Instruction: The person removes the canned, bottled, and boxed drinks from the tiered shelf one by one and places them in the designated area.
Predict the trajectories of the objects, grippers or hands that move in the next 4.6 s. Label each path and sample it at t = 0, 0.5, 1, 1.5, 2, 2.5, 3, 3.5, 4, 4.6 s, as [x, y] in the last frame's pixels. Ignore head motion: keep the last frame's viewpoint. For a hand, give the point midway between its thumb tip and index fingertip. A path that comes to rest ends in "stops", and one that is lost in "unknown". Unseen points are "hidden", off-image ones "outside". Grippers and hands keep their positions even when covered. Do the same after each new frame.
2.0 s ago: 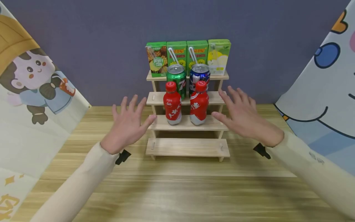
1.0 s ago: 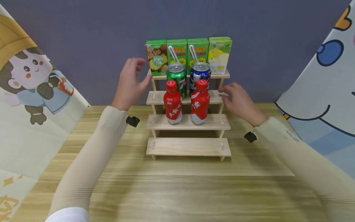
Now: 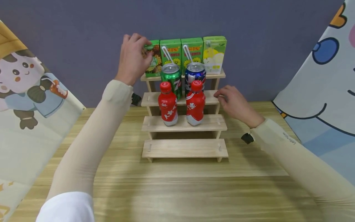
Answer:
green drink carton with brown picture: [154, 59] [152, 60] [150, 61] [122, 67] [121, 99] [132, 113] [135, 111] stops
left hand: [153, 46] [152, 47] [148, 51] [117, 59] [120, 93] [131, 107] [134, 106] [135, 105] [133, 98] [134, 74]

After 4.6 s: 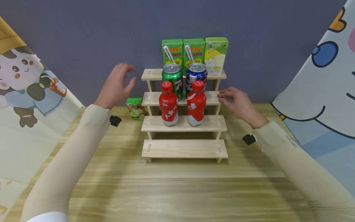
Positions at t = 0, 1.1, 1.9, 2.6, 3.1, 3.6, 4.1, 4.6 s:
green chrysanthemum tea carton with straw: [172, 55] [173, 55] [171, 54] [173, 55] [166, 57] [144, 58] [109, 73] [105, 101]
left hand: [136, 73] [171, 44] [169, 44] [173, 46] [161, 47] [136, 47] [100, 65] [100, 96]

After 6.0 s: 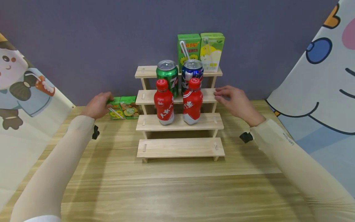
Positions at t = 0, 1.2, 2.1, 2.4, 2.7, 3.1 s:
left hand: [111, 104] [117, 85] [145, 57] [162, 43] [178, 35] [192, 35]

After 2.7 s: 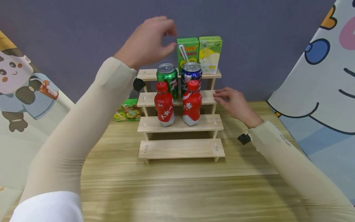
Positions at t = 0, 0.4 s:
left hand: [176, 39] [190, 38]

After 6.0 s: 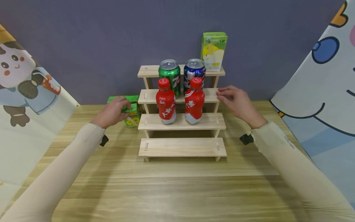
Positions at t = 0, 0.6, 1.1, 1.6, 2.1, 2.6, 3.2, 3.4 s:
left hand: [130, 113] [129, 111] [129, 112] [130, 111] [129, 104] [135, 68] [157, 49] [170, 47]

